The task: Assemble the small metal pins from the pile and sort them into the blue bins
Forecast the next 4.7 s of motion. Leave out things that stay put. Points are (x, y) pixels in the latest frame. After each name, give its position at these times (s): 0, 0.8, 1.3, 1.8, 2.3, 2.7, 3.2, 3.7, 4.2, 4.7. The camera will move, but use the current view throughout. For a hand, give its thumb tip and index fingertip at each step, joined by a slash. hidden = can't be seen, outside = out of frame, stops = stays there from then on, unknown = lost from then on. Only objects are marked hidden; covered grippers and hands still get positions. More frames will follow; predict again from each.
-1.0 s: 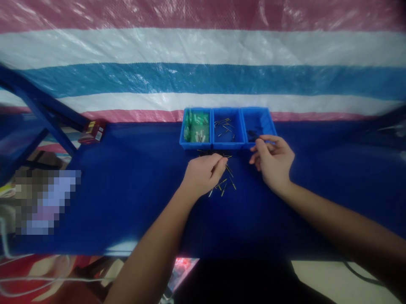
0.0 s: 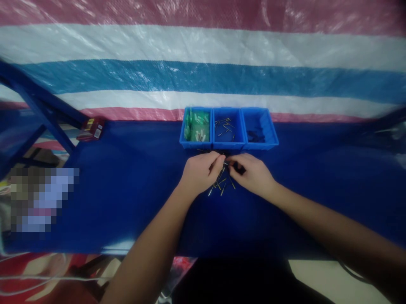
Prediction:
left hand: (222, 158)/(221, 164) (226, 163)/(224, 162) (228, 164)/(228, 157) (228, 164)/(229, 159) (229, 165)/(229, 162) (228, 165)/(224, 169) (226, 160)/(221, 165) (222, 160)/(218, 160) stops
right hand: (232, 167)/(226, 163) (236, 160)/(233, 158) (235, 160)/(232, 158) (234, 163)/(230, 160) (234, 164)/(229, 161) (233, 169)/(228, 162) (230, 164)/(223, 160) (224, 161)/(218, 159) (226, 157)/(223, 156) (225, 156)/(224, 159)

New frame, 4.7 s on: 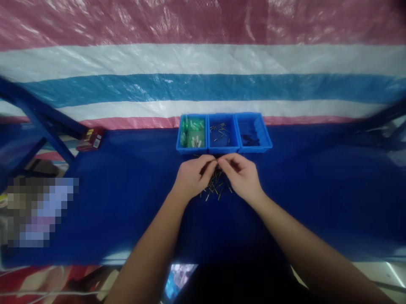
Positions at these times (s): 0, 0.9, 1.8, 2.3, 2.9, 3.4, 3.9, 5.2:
small metal pin: hidden hidden hidden hidden hidden (219, 164) (234, 182) (225, 164)
left hand: (214, 164)/(216, 163) (214, 162)/(209, 171) (214, 162)/(210, 171) (213, 162)/(210, 171) (217, 168)/(216, 165) (215, 168)/(217, 166) (230, 185)/(231, 184) (218, 170)/(221, 167)
right hand: (220, 161)/(219, 164) (238, 144)/(234, 158) (233, 147)/(230, 156) (225, 170)/(222, 167) (226, 164)/(221, 160) (222, 166)/(219, 164) (241, 184)/(236, 182) (228, 168)/(223, 165)

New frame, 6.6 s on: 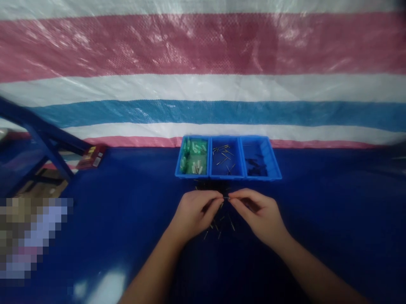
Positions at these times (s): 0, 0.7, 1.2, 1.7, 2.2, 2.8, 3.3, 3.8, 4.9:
small metal pin: (226, 198) (226, 197) (228, 196) (227, 196) (228, 196) (231, 197) (229, 196) (236, 189) hidden
left hand: (220, 201)/(222, 198) (222, 196)/(220, 196) (224, 198)/(223, 196) (225, 199)/(223, 197) (226, 199)/(225, 196) (229, 206)/(231, 200) (224, 197)/(224, 196) stops
right hand: (232, 200)/(230, 196) (231, 200)/(230, 195) (231, 199)/(230, 194) (230, 201)/(228, 195) (230, 200)/(228, 196) (234, 197)/(233, 196) (232, 197)/(231, 199) (242, 185)/(240, 201) (239, 194)/(232, 188)

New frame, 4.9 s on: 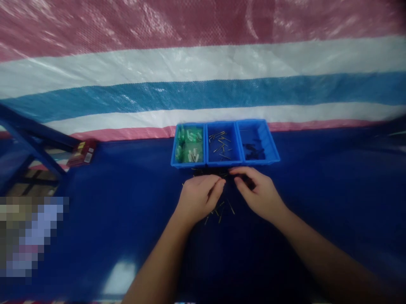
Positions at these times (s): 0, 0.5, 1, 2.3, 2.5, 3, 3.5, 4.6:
left hand: (222, 183)/(223, 184) (223, 183)/(223, 183) (223, 182)/(223, 178) (223, 183)/(223, 178) (221, 182)/(223, 179) (221, 183)/(223, 181) (222, 183)/(223, 180) (233, 174)/(221, 181)
right hand: (237, 179)/(230, 173) (236, 183)/(230, 184) (235, 179)/(236, 179) (231, 180)/(231, 176) stops

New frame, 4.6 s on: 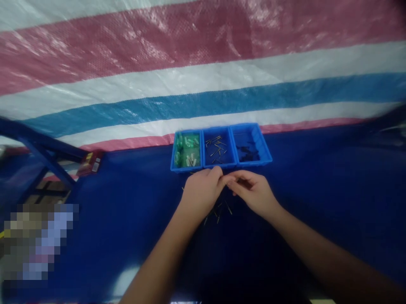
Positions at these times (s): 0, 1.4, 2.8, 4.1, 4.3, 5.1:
left hand: (228, 176)/(218, 183) (220, 183)/(221, 185) (212, 175)/(213, 181) (222, 184)/(224, 184) (222, 183)/(224, 178) (223, 184)/(225, 179)
right hand: (226, 182)/(225, 180) (228, 178)/(232, 189) (230, 185)/(223, 185) (229, 182)/(228, 177) (230, 179)/(230, 176) (228, 181)/(227, 179)

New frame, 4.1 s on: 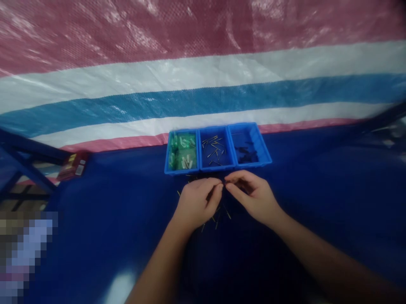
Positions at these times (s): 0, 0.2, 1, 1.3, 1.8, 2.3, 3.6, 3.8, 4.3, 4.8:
left hand: (220, 187)/(223, 187) (220, 186)/(222, 181) (221, 187)/(223, 181) (221, 186)/(221, 187) (221, 186)/(221, 187) (221, 186)/(222, 183) (223, 188)/(224, 182) (222, 186)/(223, 181) (220, 185)/(221, 178) (220, 184)/(221, 188)
right hand: (227, 185)/(227, 179) (229, 182)/(228, 178) (227, 184)/(226, 181) (226, 186)/(225, 182) (226, 185)/(224, 181) (226, 185)/(223, 181) (227, 183)/(225, 182) (227, 182)/(227, 178) (228, 182)/(228, 180) (250, 165)/(250, 160)

